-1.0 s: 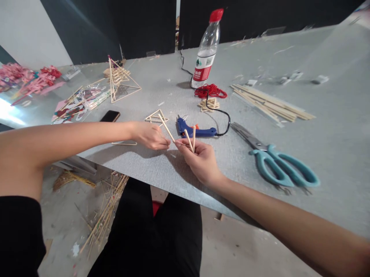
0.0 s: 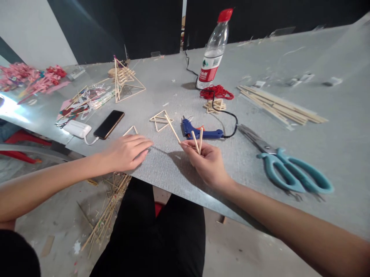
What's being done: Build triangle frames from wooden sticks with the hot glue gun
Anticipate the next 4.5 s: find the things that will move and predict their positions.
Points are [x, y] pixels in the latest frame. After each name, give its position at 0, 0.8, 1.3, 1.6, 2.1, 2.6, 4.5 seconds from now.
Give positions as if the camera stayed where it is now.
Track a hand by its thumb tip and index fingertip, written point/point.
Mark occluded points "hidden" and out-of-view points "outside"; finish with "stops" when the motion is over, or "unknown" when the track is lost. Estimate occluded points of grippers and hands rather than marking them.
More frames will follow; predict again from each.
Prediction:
left hand: [145, 154]/[148, 150] [146, 152]/[157, 149] [146, 152]/[159, 149] [145, 153]/[157, 148] [146, 156]/[157, 154] [135, 149]/[147, 143] unknown

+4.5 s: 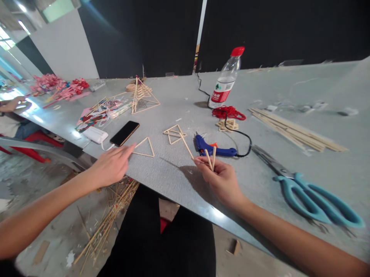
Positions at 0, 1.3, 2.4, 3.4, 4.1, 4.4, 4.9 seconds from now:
single wooden stick: [187, 146] [192, 143] [196, 140] [197, 140] stops
pair of wooden sticks: [212, 159] [216, 156] [221, 156] stops
right hand: [195, 161]/[192, 163] [200, 160]/[195, 161] [203, 157]/[199, 158] [205, 156]/[200, 157] stops

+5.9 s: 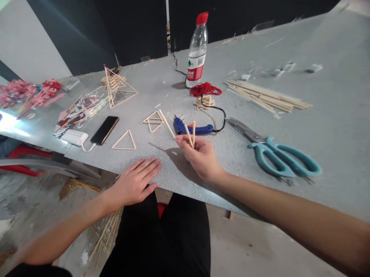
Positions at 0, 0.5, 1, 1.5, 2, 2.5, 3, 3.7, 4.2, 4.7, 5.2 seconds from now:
left hand: [155, 185]/[162, 167] [157, 181]/[165, 167] [157, 179]/[167, 166] [158, 184]/[166, 169] [162, 187]/[167, 167] stops

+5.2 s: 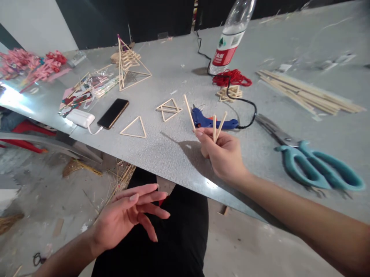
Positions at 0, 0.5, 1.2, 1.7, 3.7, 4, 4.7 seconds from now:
single wooden stick: [190, 113] [214, 87] [247, 56] [221, 81] [201, 102] stops
pair of wooden sticks: [217, 128] [244, 113] [278, 87] [251, 102] [228, 120] stops
left hand: [137, 196]/[154, 185] [164, 186]/[164, 188] [196, 158]/[191, 134] [193, 160]/[191, 137] unknown
right hand: [197, 131]/[193, 134] [217, 117]/[210, 121] [243, 92]/[232, 99] [224, 106]/[216, 111] [209, 122]/[204, 127] stops

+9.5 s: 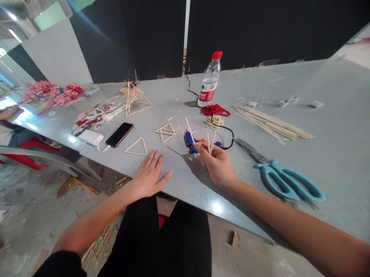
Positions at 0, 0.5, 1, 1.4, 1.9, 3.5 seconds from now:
single wooden stick: [190, 132] [188, 134] [170, 161] stops
pair of wooden sticks: [211, 143] [211, 146] [159, 168] [183, 172] [201, 149] [188, 147]
left hand: [171, 175]/[163, 156] [160, 189]/[159, 170] [134, 179]/[140, 170] [139, 166]/[146, 163] [169, 163]/[175, 160] [177, 148]/[174, 141]
right hand: [196, 145]/[194, 147] [194, 148]/[192, 150] [161, 166]/[159, 165] [184, 168]/[179, 166] [195, 150]/[193, 155] [176, 156]/[176, 163]

